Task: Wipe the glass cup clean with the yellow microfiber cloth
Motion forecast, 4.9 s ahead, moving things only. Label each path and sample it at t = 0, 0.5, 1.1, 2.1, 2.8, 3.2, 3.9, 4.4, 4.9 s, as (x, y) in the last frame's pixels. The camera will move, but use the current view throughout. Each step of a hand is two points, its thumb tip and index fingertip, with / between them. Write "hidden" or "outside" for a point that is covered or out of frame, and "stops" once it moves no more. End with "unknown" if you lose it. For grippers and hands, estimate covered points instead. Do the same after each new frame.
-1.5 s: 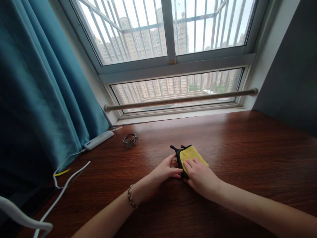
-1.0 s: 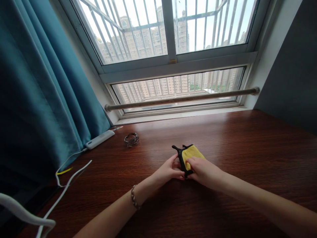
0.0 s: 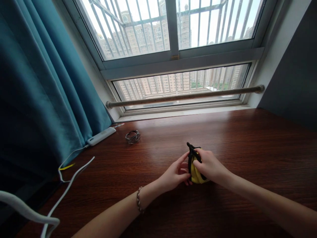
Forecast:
yellow microfiber cloth with black trim: (196, 168) (198, 169) (196, 171) (196, 159) (196, 159) (197, 163) (194, 162) (195, 165) (199, 169)
faceted glass cup: (133, 137) (133, 137) (133, 137) (181, 154) (181, 154) (185, 157) (180, 153) (184, 161) (191, 165)
left hand: (193, 177)/(190, 152) (195, 178)/(190, 157) (131, 135)/(127, 133) (181, 160)/(178, 154) (187, 166)/(179, 155) (188, 173)/(181, 156) (186, 165)/(178, 145) (190, 179)/(183, 149) (189, 179)/(190, 156)
right hand: (196, 160)/(191, 159) (196, 163)/(193, 163) (192, 157)/(191, 155) (198, 145)/(193, 140) (188, 158)/(188, 156) (190, 157)/(189, 157) (194, 151)/(191, 153) (188, 162)/(187, 160) (191, 162)/(188, 157)

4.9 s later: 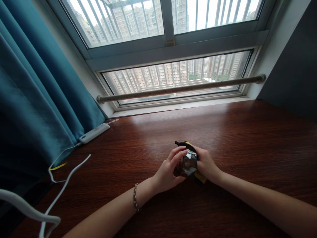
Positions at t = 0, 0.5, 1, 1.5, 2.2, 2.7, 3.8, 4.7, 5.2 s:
yellow microfiber cloth with black trim: (197, 165) (198, 173) stops
left hand: (186, 176)/(187, 152) (190, 187)/(184, 151) (189, 191)/(183, 149) (189, 187)/(183, 150) (187, 180)/(182, 151) (188, 189)/(184, 150) (186, 177)/(185, 153) (188, 182)/(181, 148) (186, 180)/(178, 147)
right hand: (188, 158)/(185, 153) (187, 160)/(186, 161) (188, 161)/(184, 158) (188, 160)/(184, 159) (187, 159)/(189, 163) (187, 161)/(183, 158) (188, 158)/(186, 156) (187, 154)/(186, 155) (188, 156)/(188, 157)

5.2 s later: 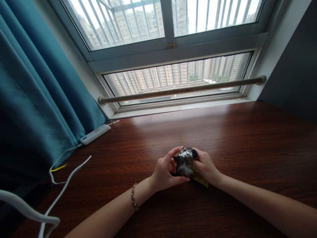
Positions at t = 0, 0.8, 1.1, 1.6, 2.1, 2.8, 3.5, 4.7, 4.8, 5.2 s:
left hand: (187, 182)/(179, 148) (188, 182)/(183, 150) (187, 183)/(181, 148) (186, 186)/(184, 150) (186, 182)/(184, 149) (185, 183)/(184, 148) (187, 187)/(185, 149) (185, 184)/(185, 151) (185, 182)/(188, 154) (183, 181)/(181, 147)

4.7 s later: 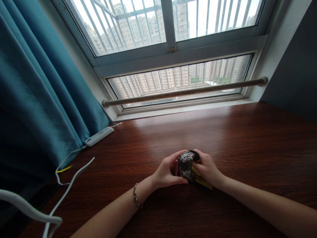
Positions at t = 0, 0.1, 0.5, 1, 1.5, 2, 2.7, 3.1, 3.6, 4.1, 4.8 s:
left hand: (187, 185)/(186, 152) (187, 184)/(189, 155) (185, 182)/(183, 148) (189, 190)/(186, 151) (186, 182)/(185, 151) (188, 188)/(184, 153) (187, 183)/(184, 151) (181, 169)/(186, 155) (189, 186)/(181, 150) (188, 198)/(185, 153) (184, 183)/(185, 153)
right hand: (189, 160)/(190, 160) (189, 161)/(191, 161) (189, 160)/(193, 162) (190, 162)/(190, 161) (190, 160)/(193, 162) (188, 160)/(188, 158) (187, 157)/(193, 160) (187, 160)/(188, 160) (188, 158)/(191, 160) (187, 165)/(183, 159) (187, 160)/(188, 161)

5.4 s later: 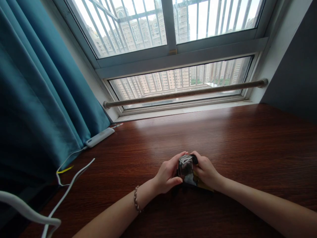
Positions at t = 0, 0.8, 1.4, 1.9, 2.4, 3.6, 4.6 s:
yellow microfiber cloth with black trim: (199, 178) (200, 177) (200, 179) (201, 178) (198, 177) (200, 166) (187, 173)
faceted glass cup: (186, 169) (185, 167) (187, 165) (189, 168) (184, 169) (184, 164) (177, 161)
left hand: (184, 187)/(185, 153) (188, 183)/(182, 153) (191, 187)/(183, 152) (189, 181)/(187, 160) (190, 188)/(188, 155) (189, 182)/(183, 152) (182, 166)/(177, 148)
right hand: (189, 162)/(189, 161) (189, 159)/(187, 157) (189, 158)/(190, 160) (191, 163)/(188, 157) (188, 163)/(187, 158) (200, 146)/(201, 147) (191, 158)/(179, 160)

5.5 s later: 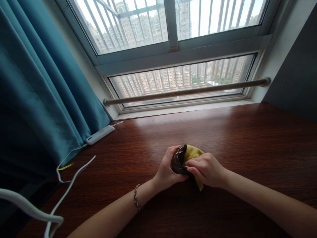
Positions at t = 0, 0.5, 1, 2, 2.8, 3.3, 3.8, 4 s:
yellow microfiber cloth with black trim: (193, 163) (187, 158) (188, 154) (196, 152) (191, 149) (190, 148) (190, 151) (190, 152)
faceted glass cup: (179, 161) (175, 166) (177, 162) (168, 152) (179, 158) (180, 160) (179, 158) (178, 157)
left hand: (188, 176)/(179, 147) (170, 153)/(182, 157) (169, 152)/(180, 151) (159, 148)/(168, 144) (187, 171)/(179, 146) (188, 173)/(179, 147) (188, 171)/(178, 146) (186, 169)/(177, 146)
right hand: (188, 169)/(193, 172) (191, 179)/(180, 161) (191, 169)/(187, 144) (209, 132)/(210, 131) (184, 176)/(181, 163) (183, 178)/(180, 155) (184, 173)/(184, 163) (185, 171)/(183, 162)

